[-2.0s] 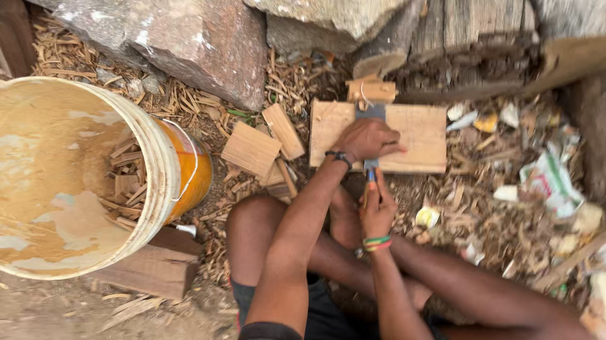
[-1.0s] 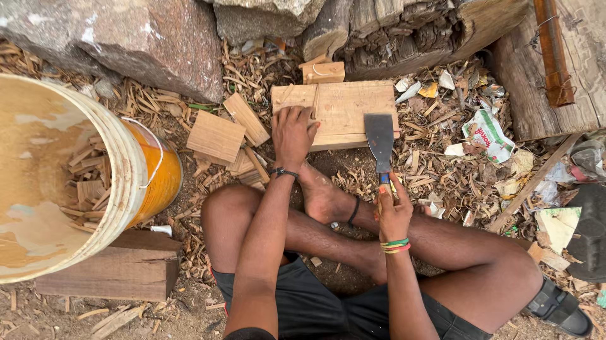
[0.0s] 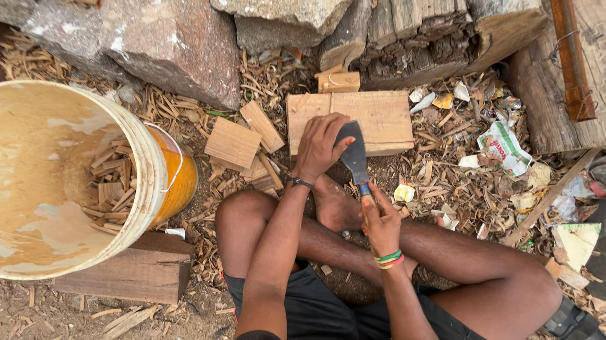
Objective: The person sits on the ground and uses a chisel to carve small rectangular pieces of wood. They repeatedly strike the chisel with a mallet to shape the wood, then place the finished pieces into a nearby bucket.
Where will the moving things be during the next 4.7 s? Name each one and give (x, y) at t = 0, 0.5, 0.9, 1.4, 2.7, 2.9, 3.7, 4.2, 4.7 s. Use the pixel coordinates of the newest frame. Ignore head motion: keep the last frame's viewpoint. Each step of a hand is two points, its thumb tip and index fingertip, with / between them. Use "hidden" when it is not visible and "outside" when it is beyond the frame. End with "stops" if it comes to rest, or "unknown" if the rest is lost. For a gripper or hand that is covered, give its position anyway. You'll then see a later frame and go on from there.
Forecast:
metal scraper chisel with wooden handle: (358, 170) (427, 144) (402, 151) (378, 141) (358, 154) (360, 155) (352, 145) (314, 142) (363, 162)
thin wooden stick: (331, 104) (331, 104) (371, 59) hidden hidden hidden hidden hidden hidden
left hand: (351, 142)/(344, 119) (331, 122)/(311, 108) (361, 82)/(352, 79) outside (227, 223)/(219, 221) (104, 179)/(86, 197) (101, 166)/(115, 159) (91, 182)/(101, 170) (15, 147)/(12, 156)
right hand: (365, 201)/(371, 184) (419, 177)/(429, 163) (396, 182)/(409, 169) (375, 172)/(383, 159) (355, 184)/(366, 169) (355, 185)/(367, 170) (349, 177)/(360, 161) (316, 172)/(326, 160) (368, 192)/(371, 187)

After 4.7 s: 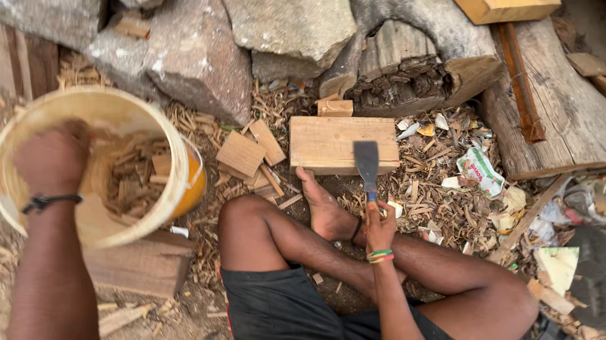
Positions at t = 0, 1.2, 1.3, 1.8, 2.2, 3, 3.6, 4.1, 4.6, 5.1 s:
thin wooden stick: hidden (314, 129) (330, 132) (341, 133) (340, 134) (346, 130) (344, 133) (343, 129) (346, 133) (347, 131)
left hand: (88, 127)/(82, 136) (304, 142)/(299, 134) (325, 143)/(321, 136) (351, 151)/(334, 131) (332, 156)/(328, 132) (344, 152)/(347, 136) (334, 136)/(344, 127) (345, 137)/(334, 136) (351, 136)/(333, 137) (380, 183)/(379, 162)
right hand: (372, 206)/(376, 203) (369, 219)/(377, 214) (370, 218)/(377, 213) (372, 213)/(376, 210) (373, 213)/(377, 211) (371, 213)/(375, 210) (372, 215)/(376, 211) (371, 214)/(374, 210) (372, 215)/(375, 210) (377, 217)/(380, 205)

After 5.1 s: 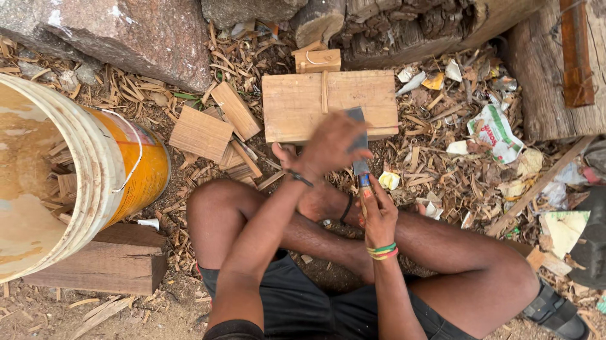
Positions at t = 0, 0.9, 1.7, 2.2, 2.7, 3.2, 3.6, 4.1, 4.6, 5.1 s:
metal scraper chisel with wooden handle: (360, 159) (350, 160) (352, 160) (351, 160) (352, 159) (345, 161) (343, 161) (343, 154) (342, 146) (342, 138)
left hand: (370, 158)/(369, 128) (388, 163)/(366, 161) (390, 168)/(367, 168) (387, 171)/(366, 167) (386, 172)/(367, 167) (382, 173)/(358, 165) (379, 175)/(354, 164) (378, 170)/(352, 156) (378, 159)/(351, 150) (378, 154)/(352, 145)
right hand: (367, 192)/(370, 175) (363, 192)/(360, 178) (364, 197)/(365, 181) (363, 197)/(365, 183) (363, 197)/(365, 182) (353, 195)/(355, 181) (348, 197)/(352, 184) (345, 189)/(349, 177) (341, 179)/(347, 169) (344, 172)/(347, 163)

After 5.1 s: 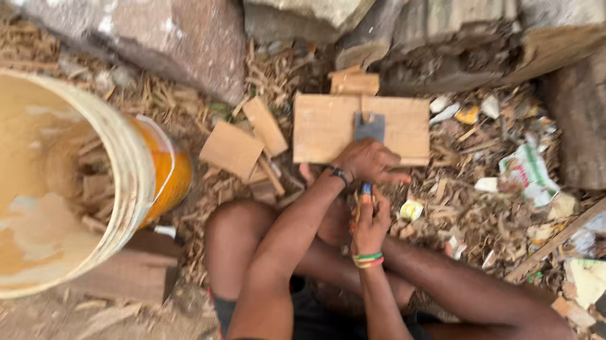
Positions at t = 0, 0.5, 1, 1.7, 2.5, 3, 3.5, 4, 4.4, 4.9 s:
metal scraper chisel with wooden handle: (367, 164) (376, 151) (506, 194) (405, 172) (402, 181) (384, 188) (379, 178) (375, 161) (379, 131) (412, 158)
left hand: (403, 186)/(377, 173) (413, 168)/(398, 151) (361, 132)/(344, 107) (346, 137)/(334, 131) (361, 138)/(341, 104) (419, 208)/(417, 183) (418, 188)/(388, 180) (414, 175)/(388, 165) (416, 140)/(393, 131) (376, 153)/(370, 127)
right hand: (367, 199)/(369, 190) (377, 181)/(378, 173) (485, 220)/(490, 215) (407, 209)/(417, 198) (405, 219)/(413, 205) (394, 224)/(395, 212) (386, 215)/(386, 205) (377, 200)/(382, 191) (376, 167)/(378, 164) (413, 190)/(411, 184)

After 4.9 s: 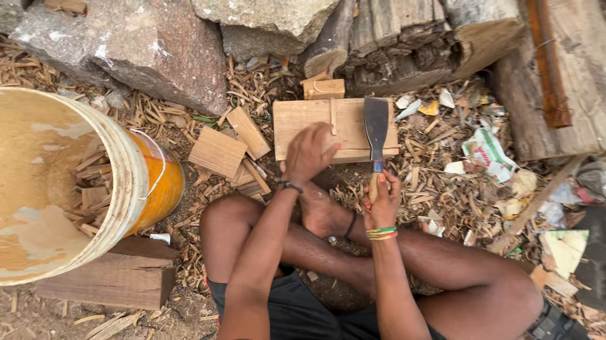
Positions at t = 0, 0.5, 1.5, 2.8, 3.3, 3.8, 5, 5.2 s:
metal scraper chisel with wooden handle: (377, 147) (368, 172) (366, 174) (351, 175) (347, 175) (349, 172) (345, 139) (349, 140)
thin wooden stick: (333, 116) (329, 111) (329, 110) (329, 105) stops
left hand: (343, 146)/(334, 124) (335, 135)/(333, 118) (348, 147)/(334, 108) (388, 183)/(364, 181) (383, 188)/(356, 182) (385, 181)/(359, 179) (381, 143)/(359, 140) (387, 147)/(373, 141)
right hand: (382, 176)/(381, 171) (377, 199)/(378, 194) (376, 204)/(377, 198) (366, 206)/(361, 201) (358, 205)/(354, 205) (361, 202)/(359, 203) (353, 167)/(352, 167) (362, 168)/(360, 168)

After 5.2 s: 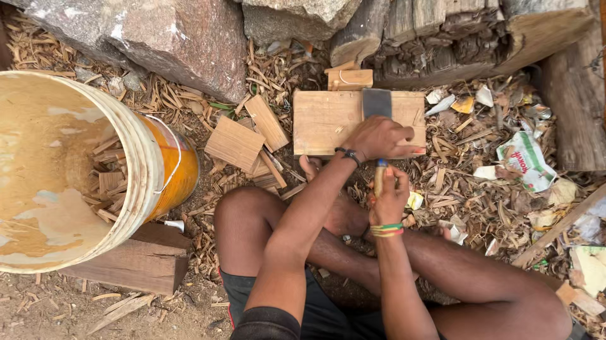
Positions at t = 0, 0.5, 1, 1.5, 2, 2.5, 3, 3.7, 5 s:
metal scraper chisel with wooden handle: (380, 141) (393, 176) (390, 178) (387, 177) (382, 174) (374, 168) (375, 154) (379, 131) (402, 172)
left hand: (422, 155)/(406, 144) (434, 185)/(414, 182) (430, 188)/(407, 185) (427, 187)/(403, 186) (421, 182)/(398, 180) (411, 181)/(386, 174) (412, 167)/(389, 161) (404, 160)/(399, 147) (363, 133)/(361, 103)
right hand: (390, 172)/(386, 171) (401, 209)/(404, 204) (398, 212)/(399, 206) (397, 214)/(398, 208) (387, 211)/(389, 208) (375, 204)/(378, 202) (375, 189)/(378, 188) (389, 164)/(388, 164) (406, 204)/(409, 201)

